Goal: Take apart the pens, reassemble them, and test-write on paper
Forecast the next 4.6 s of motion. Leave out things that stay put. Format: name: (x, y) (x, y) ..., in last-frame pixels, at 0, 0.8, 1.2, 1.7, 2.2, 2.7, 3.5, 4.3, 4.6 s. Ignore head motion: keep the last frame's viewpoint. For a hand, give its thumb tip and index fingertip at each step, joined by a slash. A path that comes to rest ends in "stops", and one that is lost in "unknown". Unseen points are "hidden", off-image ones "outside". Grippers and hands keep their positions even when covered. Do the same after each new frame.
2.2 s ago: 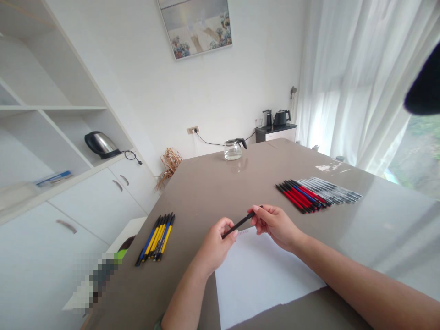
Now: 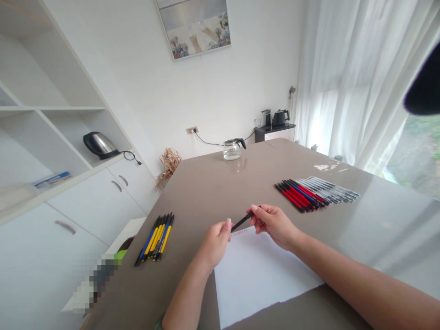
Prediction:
black pen: (242, 221) (242, 221) (244, 216) (246, 216) (249, 217) (226, 220) (296, 196) stops
left hand: (232, 223)/(236, 232) (236, 228)/(235, 232) (232, 223)/(236, 238) (234, 225)/(233, 241) (242, 231)/(244, 240) (233, 222)/(234, 221) (271, 283)/(281, 272) (272, 283)/(280, 264) (269, 279)/(276, 260)
right hand: (255, 207)/(249, 215) (255, 207)/(250, 217) (259, 204)/(250, 208) (258, 205)/(255, 213) (257, 205)/(256, 215) (244, 232)/(244, 237) (309, 169)/(298, 177) (310, 171)/(303, 176) (314, 169)/(304, 178)

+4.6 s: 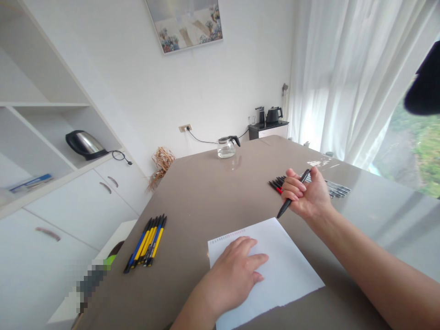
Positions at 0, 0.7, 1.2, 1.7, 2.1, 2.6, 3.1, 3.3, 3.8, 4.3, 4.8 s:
black pen: (294, 193) (265, 201) (252, 209) (264, 215) stops
left hand: (264, 280)/(271, 260) (257, 278)/(262, 250) stops
right hand: (308, 166)/(298, 175) (270, 184)/(258, 193) (251, 204)/(247, 210) (248, 220)/(244, 223) (250, 223)/(246, 228) stops

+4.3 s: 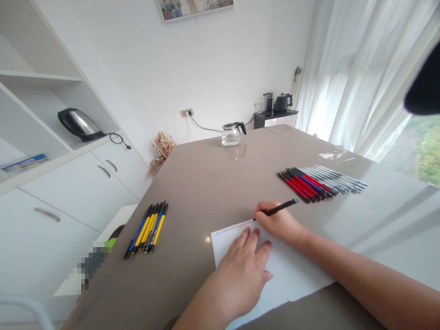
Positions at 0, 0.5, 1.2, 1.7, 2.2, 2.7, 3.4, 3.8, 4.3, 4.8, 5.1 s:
black pen: (276, 210) (275, 209) (275, 209) (276, 209) (276, 209) (276, 209) (276, 208) (275, 209) (286, 183) (296, 173) (298, 173)
right hand: (261, 216)/(259, 221) (261, 216)/(259, 222) (261, 216)/(260, 221) (261, 216)/(259, 221) (261, 217)/(260, 223) (261, 216)/(261, 222) (262, 215)/(261, 222) (261, 216)/(262, 222) (285, 178)/(271, 180) (331, 158)/(286, 167) (323, 158)/(296, 169)

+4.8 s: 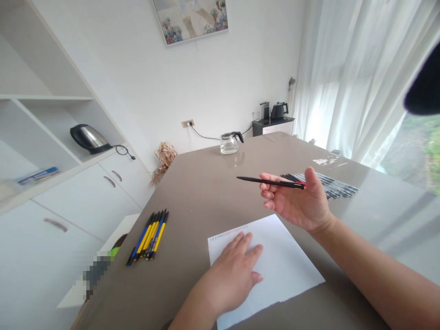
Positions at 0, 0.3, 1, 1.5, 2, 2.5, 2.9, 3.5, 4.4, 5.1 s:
black pen: (272, 182) (274, 182) (290, 168) (305, 185) hidden hidden hidden (302, 190) stops
blue pen barrel: (156, 235) (156, 235) (156, 235) (156, 233) (156, 231) (156, 229) (154, 229) (236, 237) stops
black pen tip: hidden hidden hidden hidden hidden hidden hidden (232, 206) (211, 215) (212, 216)
right hand: (305, 168)/(268, 176) (300, 167)/(277, 178) (291, 178)/(287, 170) (312, 187)/(306, 183) (301, 184)/(302, 185) (286, 185)/(288, 189) (284, 186)/(286, 190) (239, 226)/(240, 235) (240, 237)/(239, 250) (238, 236)/(234, 248)

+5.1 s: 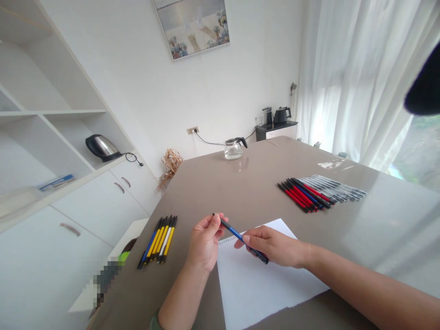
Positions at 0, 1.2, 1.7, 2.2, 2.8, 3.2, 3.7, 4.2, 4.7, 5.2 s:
blue pen barrel: (245, 242) (250, 251) (248, 252) (249, 254) (250, 253) (252, 254) (257, 262) (263, 267) (267, 267) (268, 266)
black pen tip: (220, 220) (223, 222) (224, 223) (225, 224) (226, 220) (226, 219) (227, 218) (222, 216) (207, 219) (207, 222)
left hand: (220, 217)/(222, 216) (222, 219)/(224, 221) (223, 219)/(225, 222) (223, 218)/(226, 222) (231, 224)/(232, 222) (231, 225)/(232, 221) (231, 224)/(233, 216) (223, 220)/(225, 212) (212, 223)/(208, 223) (212, 225)/(207, 224)
right hand: (246, 239)/(242, 252) (245, 253)/(249, 251) (243, 245)/(246, 253) (243, 246)/(242, 255) (244, 245)/(245, 249) (243, 244)/(243, 248) (243, 242)/(239, 245) (243, 244)/(242, 249) (246, 240)/(245, 246) (247, 239)/(246, 244)

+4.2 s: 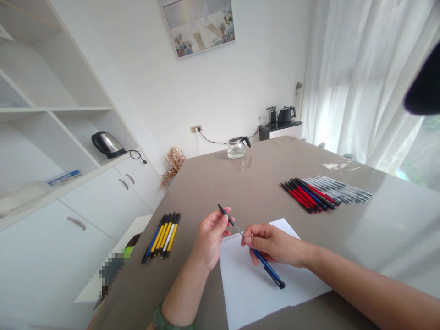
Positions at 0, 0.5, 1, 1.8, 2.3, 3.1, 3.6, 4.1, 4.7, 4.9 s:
black pen tip: (225, 214) (210, 217) stops
small metal pen spring: (237, 228) (241, 225) (241, 224) (238, 221) (217, 217) (218, 216) hidden hidden hidden hidden
thin pen ink refill: (241, 233) (245, 230) (246, 229) (244, 228) (245, 228) (246, 226) (247, 224) (237, 220) (231, 217) (231, 218)
left hand: (226, 217)/(229, 210) (214, 221)/(211, 221) (215, 222)/(209, 222) (241, 223)/(241, 228) (217, 222)/(216, 226) (220, 220)/(217, 224) (232, 219)/(233, 225) (232, 213)/(231, 218) (233, 209)/(230, 211) (232, 210)/(230, 213)
right hand: (246, 241)/(245, 247) (249, 237)/(248, 243) (250, 237)/(249, 242) (250, 238)/(249, 243) (250, 237)/(250, 242) (250, 236)/(250, 241) (251, 231)/(251, 238) (249, 236)/(249, 242) (252, 237)/(251, 243) (253, 237)/(251, 243)

